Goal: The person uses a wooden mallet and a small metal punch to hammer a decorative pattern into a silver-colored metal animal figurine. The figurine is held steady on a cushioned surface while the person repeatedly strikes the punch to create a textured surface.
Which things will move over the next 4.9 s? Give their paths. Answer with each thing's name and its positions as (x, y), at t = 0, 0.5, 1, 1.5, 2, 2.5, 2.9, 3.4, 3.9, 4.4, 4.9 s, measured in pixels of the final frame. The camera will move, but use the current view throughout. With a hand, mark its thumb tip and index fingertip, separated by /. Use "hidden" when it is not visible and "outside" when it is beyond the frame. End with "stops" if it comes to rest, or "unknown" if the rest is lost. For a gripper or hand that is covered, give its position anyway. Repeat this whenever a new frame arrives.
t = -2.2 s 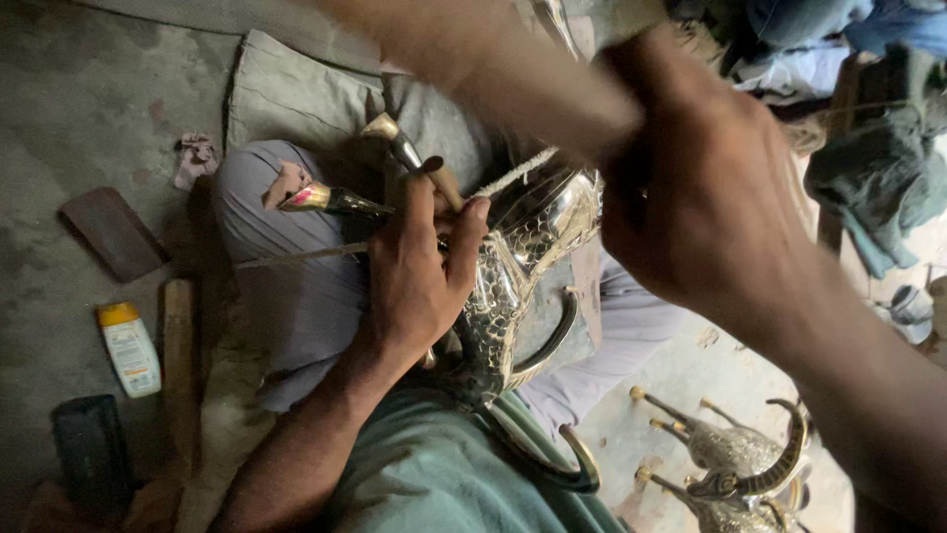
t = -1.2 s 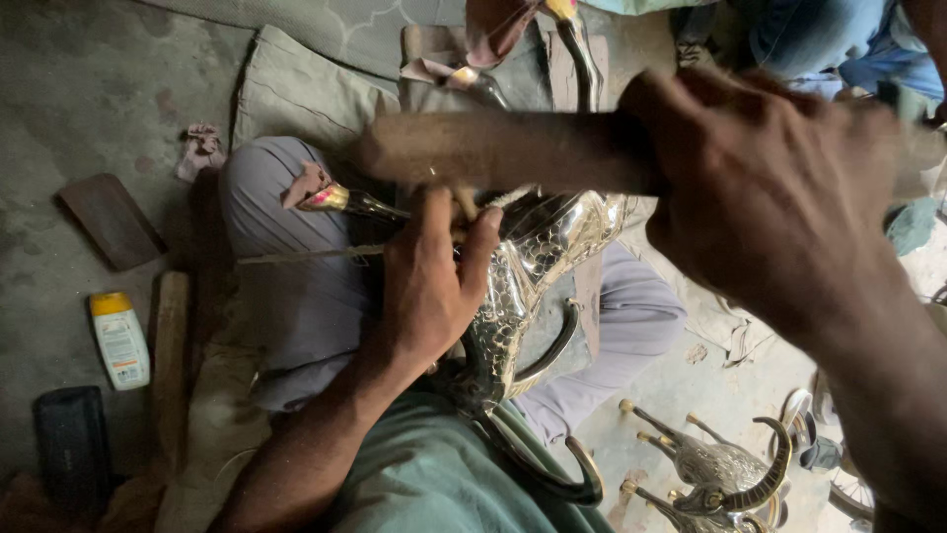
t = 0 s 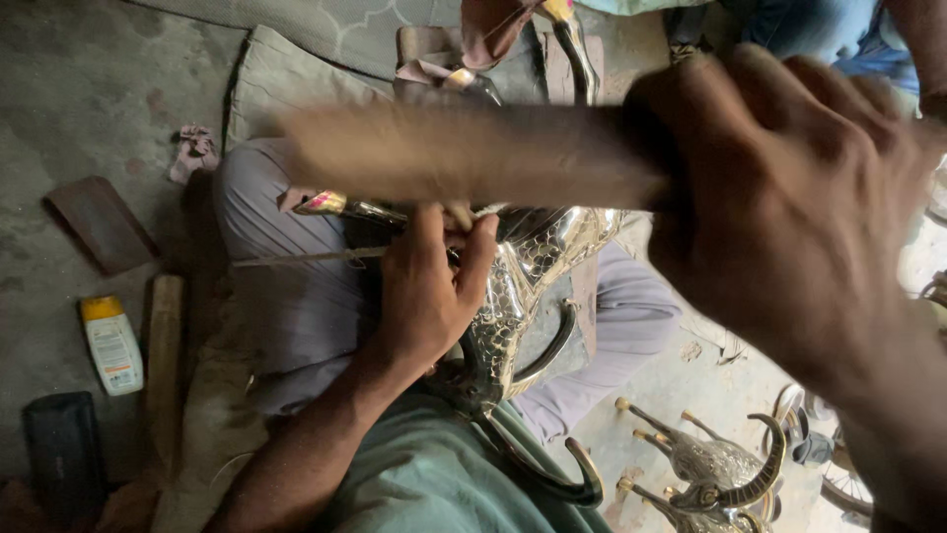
wooden mallet: (584, 157) (615, 178) (620, 107) (563, 95) (585, 153) (546, 103) (580, 155) (545, 130) (544, 177) (650, 151) (714, 89)
small metal punch: (460, 216) (459, 233) (466, 202) (456, 197) (454, 200) (450, 200) (453, 210) (444, 219) (441, 243) (436, 206) (458, 186)
left hand: (492, 223)/(470, 223) (493, 234)/(468, 231) (492, 221)/(471, 205) (485, 214)/(457, 211) (481, 217)/(458, 211) (480, 216)/(454, 213) (483, 217)/(463, 216) (478, 232)/(456, 228) (475, 241)/(448, 245) (467, 218)/(443, 192) (483, 209)/(461, 175)
right hand: (678, 150)/(663, 123) (723, 189)/(693, 145) (722, 155)/(715, 96) (657, 130)/(633, 91) (650, 154)/(630, 134) (632, 154)/(610, 91) (670, 163)/(642, 134) (649, 142)/(636, 98) (640, 149)/(601, 107) (685, 231)/(747, 149) (724, 187)/(713, 139)

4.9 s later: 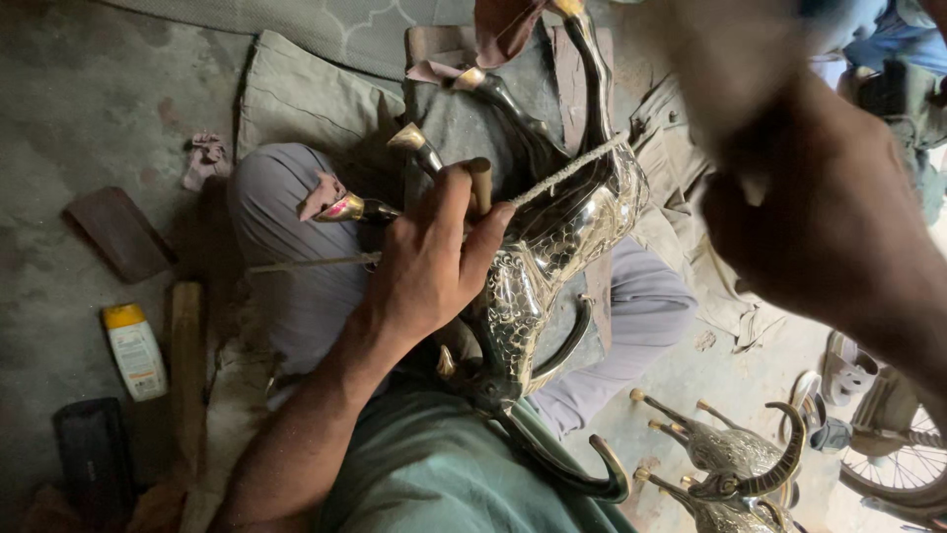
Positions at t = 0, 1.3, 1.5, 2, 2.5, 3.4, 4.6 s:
wooden mallet: (740, 81) (668, 141) (674, 151) (711, 193) (707, 97) (688, 186) (742, 302)
small metal punch: (481, 188) (483, 186) (483, 190) (491, 180) (472, 171) (470, 195) (556, 269)
left hand: (507, 210)/(484, 177) (504, 210)/(483, 177) (505, 212)/(484, 184) (506, 203)/(494, 182) (496, 198)/(472, 162) (500, 214)/(478, 171) (543, 298)/(567, 251)
right hand: (751, 180)/(739, 132) (726, 164)/(713, 126) (735, 170)/(712, 126) (760, 205)/(745, 167) (729, 166)/(726, 131) (768, 195)/(741, 165) (669, 354)/(707, 337)

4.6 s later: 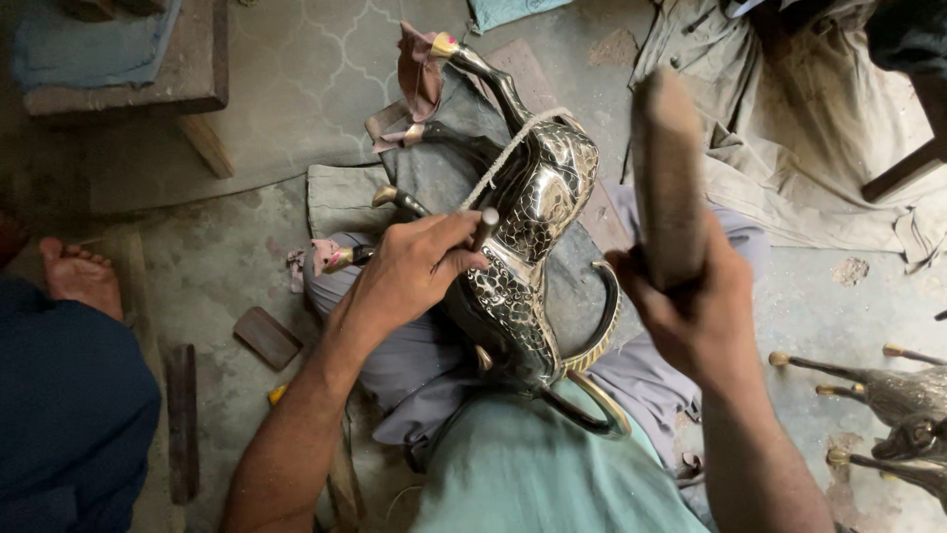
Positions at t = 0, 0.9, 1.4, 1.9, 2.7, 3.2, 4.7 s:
wooden mallet: (670, 192) (658, 270) (626, 245) (634, 242) (644, 255) (622, 271) (583, 137)
small metal punch: (484, 231) (486, 229) (491, 239) (494, 240) (500, 237) (509, 241) (385, 254)
left hand: (485, 258)/(484, 213) (484, 260)/(488, 212) (488, 259)/(500, 217) (478, 257)/(500, 216) (478, 250)/(508, 222) (484, 259)/(499, 230) (419, 245)/(392, 244)
right hand: (622, 267)/(658, 238) (628, 299)/(661, 292) (645, 264)/(658, 243) (641, 266)/(659, 244) (654, 279)/(668, 247) (639, 294)/(652, 260) (607, 249)/(616, 138)

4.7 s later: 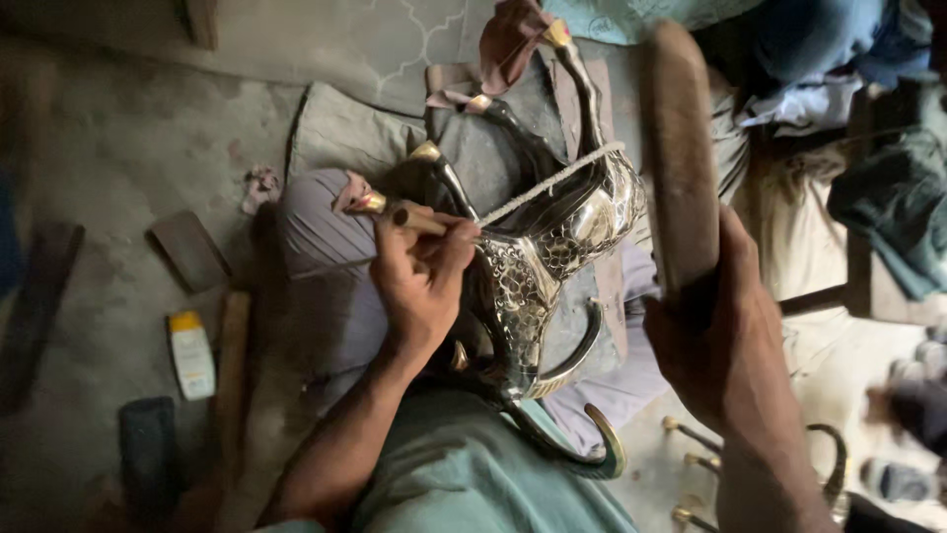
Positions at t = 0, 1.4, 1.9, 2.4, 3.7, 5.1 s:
wooden mallet: (684, 192) (509, 180) (523, 195) (525, 196) (560, 186) (752, 413)
small metal punch: (425, 224) (432, 254) (448, 265) (456, 265) (447, 251) (360, 307)
engraved metal horned animal figurine with wrapped hooves: (539, 252) (539, 252) (539, 252) (539, 252) (539, 252) (576, 285)
left hand: (467, 228)/(436, 216) (460, 226)/(439, 214) (470, 234)/(454, 214) (483, 240)/(470, 217) (473, 238)/(460, 214) (376, 314)/(352, 311)
right hand: (657, 304)/(718, 208) (560, 161)/(525, 128) (561, 193)/(548, 144) (603, 184)/(564, 129) (610, 171)/(590, 146) (725, 470)/(695, 401)

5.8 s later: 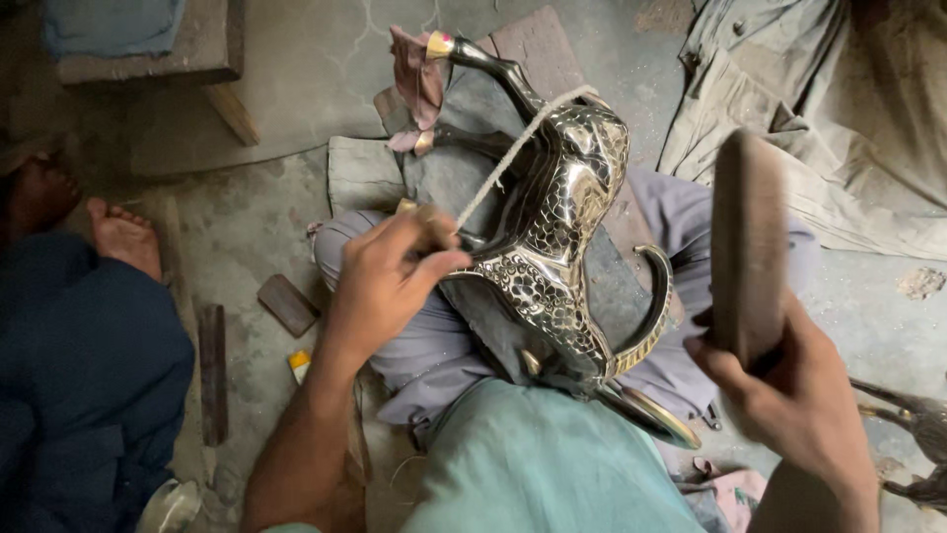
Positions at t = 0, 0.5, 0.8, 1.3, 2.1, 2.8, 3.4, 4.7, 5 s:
wooden mallet: (749, 274) (676, 228) (644, 215) (689, 183) (645, 215) (662, 222) (641, 203) (643, 258) (639, 268)
small metal punch: (441, 235) (491, 222) (483, 231) (488, 229) (491, 233) (497, 225) (481, 223) (486, 235) (483, 236)
left hand: (462, 257)/(447, 225) (494, 261)/(500, 211) (494, 262)/(485, 226) (488, 262)/(491, 218) (493, 262)/(495, 225) (493, 255)/(500, 210) (481, 261)/(478, 214) (478, 260)/(480, 225) (476, 258)/(492, 223)
right hand: (699, 349)/(729, 319) (699, 243)/(686, 183) (663, 248)/(648, 185) (652, 237)/(672, 186) (668, 242)/(659, 188) (670, 240)/(672, 195) (653, 232)/(649, 184) (664, 304)/(656, 236) (660, 303)/(650, 240)

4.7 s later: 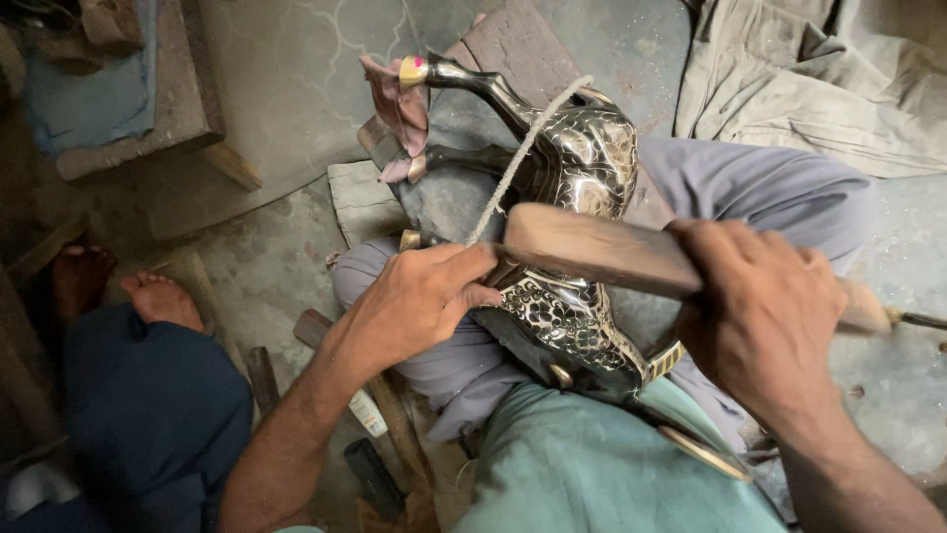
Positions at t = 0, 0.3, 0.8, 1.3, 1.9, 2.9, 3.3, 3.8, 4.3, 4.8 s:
wooden mallet: (673, 264) (670, 275) (679, 255) (658, 244) (653, 262) (661, 269) (686, 251) (643, 281) (646, 292) (752, 298)
left hand: (496, 297)/(492, 263) (494, 297)/(504, 260) (495, 296)/(485, 251) (488, 299)/(481, 260) (487, 301)/(486, 264) (491, 297)/(502, 255) (479, 303)/(486, 264) (477, 306)/(486, 270) (465, 297)/(488, 275) (483, 301)/(492, 269)
right hand: (704, 308)/(685, 241) (699, 308)/(678, 244) (698, 280)/(692, 230) (678, 286)/(662, 230) (683, 305)/(663, 239) (694, 304)/(676, 249) (675, 288)/(688, 231) (673, 322)/(666, 260) (674, 333)/(662, 277) (674, 294)/(689, 286)

